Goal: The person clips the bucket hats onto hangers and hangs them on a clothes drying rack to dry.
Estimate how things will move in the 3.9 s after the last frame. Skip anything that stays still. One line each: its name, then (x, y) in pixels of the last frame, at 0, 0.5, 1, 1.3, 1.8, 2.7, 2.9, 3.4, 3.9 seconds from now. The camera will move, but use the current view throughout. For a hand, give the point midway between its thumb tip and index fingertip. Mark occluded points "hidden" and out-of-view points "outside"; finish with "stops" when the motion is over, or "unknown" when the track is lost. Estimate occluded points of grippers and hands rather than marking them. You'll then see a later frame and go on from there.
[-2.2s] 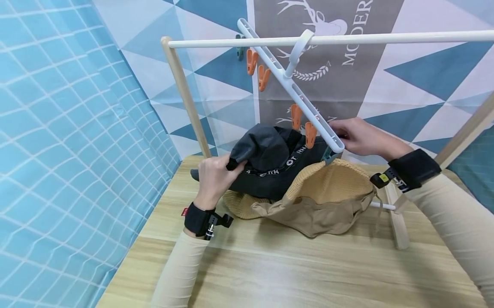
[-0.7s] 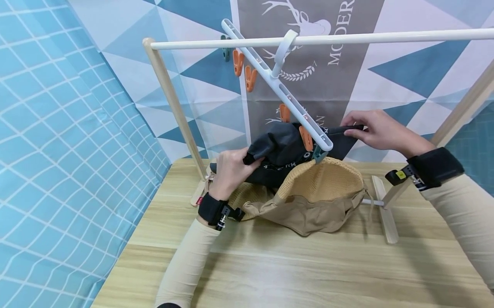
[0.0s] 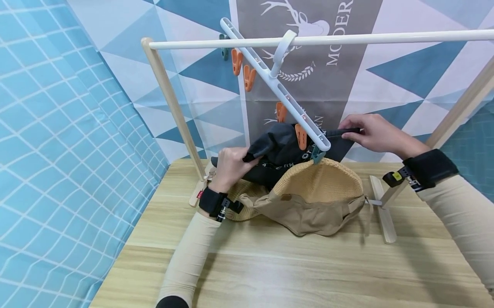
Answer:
left hand: (250, 159) (250, 156) (255, 153) (256, 155) (258, 155) (267, 144) (267, 149) stops
right hand: (339, 133) (338, 135) (329, 134) (326, 134) (326, 138) (320, 134) (320, 135) (318, 131) (320, 102)

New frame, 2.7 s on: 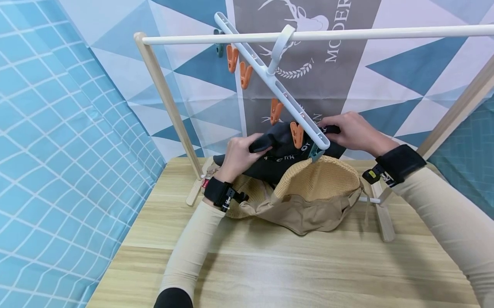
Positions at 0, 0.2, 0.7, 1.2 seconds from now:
right hand: (319, 132) (319, 134) (317, 130) (319, 100)

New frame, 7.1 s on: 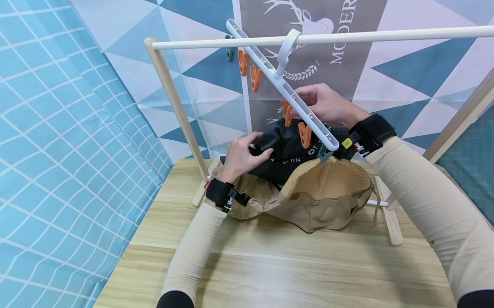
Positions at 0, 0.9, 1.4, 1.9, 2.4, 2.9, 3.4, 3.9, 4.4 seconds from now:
left hand: (265, 143) (248, 144) (237, 143) (241, 145) (240, 144) (238, 146) (241, 150) (243, 153) (244, 156)
right hand: (285, 108) (334, 101) (337, 105) (341, 117) (348, 122) (358, 134) (350, 141) (328, 147) (330, 143)

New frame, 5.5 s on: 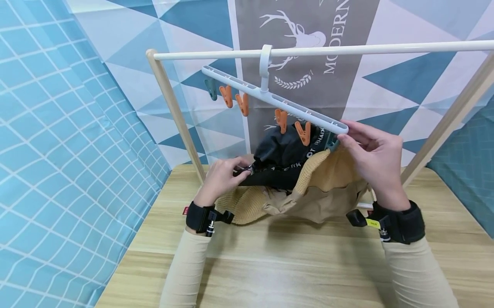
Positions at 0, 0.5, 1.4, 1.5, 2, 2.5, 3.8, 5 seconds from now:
black bucket hat with white lettering: (283, 157) (285, 158) (288, 160) (288, 160) (294, 160) (309, 157) (311, 161) (310, 164)
light blue clip hanger: (265, 95) (260, 98) (258, 101) (259, 101) (269, 100) (285, 100) (293, 99) (293, 99)
khaki hat with straw brim: (326, 186) (326, 177) (324, 171) (324, 171) (329, 169) (345, 169) (345, 176) (347, 170)
left hand: (246, 170) (251, 179) (263, 191) (263, 191) (267, 190) (279, 190) (285, 192) (285, 192)
right hand: (340, 127) (338, 115) (334, 105) (335, 105) (346, 104) (366, 101) (361, 116) (354, 162)

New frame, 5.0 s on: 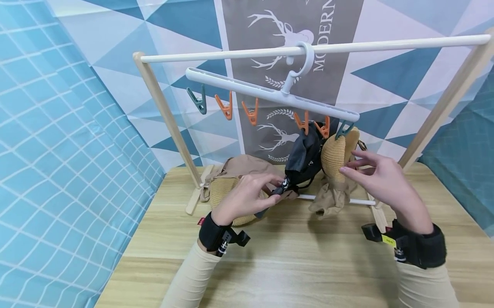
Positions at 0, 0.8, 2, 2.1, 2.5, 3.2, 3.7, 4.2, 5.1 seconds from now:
black bucket hat with white lettering: (303, 162) (301, 162) (300, 169) (299, 170) stops
pinkish beige hat with straw brim: (239, 175) (239, 175) (239, 175) (239, 175) (239, 175) (239, 175) (245, 187) (245, 187) (242, 183)
left hand: (278, 191) (277, 191) (270, 192) (270, 190) (253, 171) (219, 165) (224, 177) (224, 180) (210, 168)
right hand: (346, 158) (292, 180) (286, 185) (287, 186) (290, 186) (290, 185) (290, 185) (290, 185) (300, 182)

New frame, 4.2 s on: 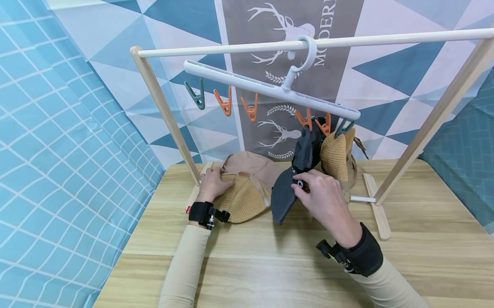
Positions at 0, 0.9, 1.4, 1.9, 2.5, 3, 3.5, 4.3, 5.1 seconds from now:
black bucket hat with white lettering: (299, 170) (302, 170) (307, 172) (317, 173) (324, 176) (322, 176) (319, 175) stops
light blue clip hanger: (284, 93) (284, 93) (289, 95) (297, 96) stops
pinkish beige hat with straw brim: (245, 185) (242, 180) (240, 177) (240, 175) (242, 175) (244, 178) (251, 184) stops
left hand: (224, 178) (210, 165) (206, 159) (205, 157) (205, 158) (209, 163) (221, 179) (218, 172) (211, 171)
right hand: (291, 182) (300, 179) (309, 179) (321, 179) (328, 179) (326, 180) (321, 183) (318, 188) (322, 189)

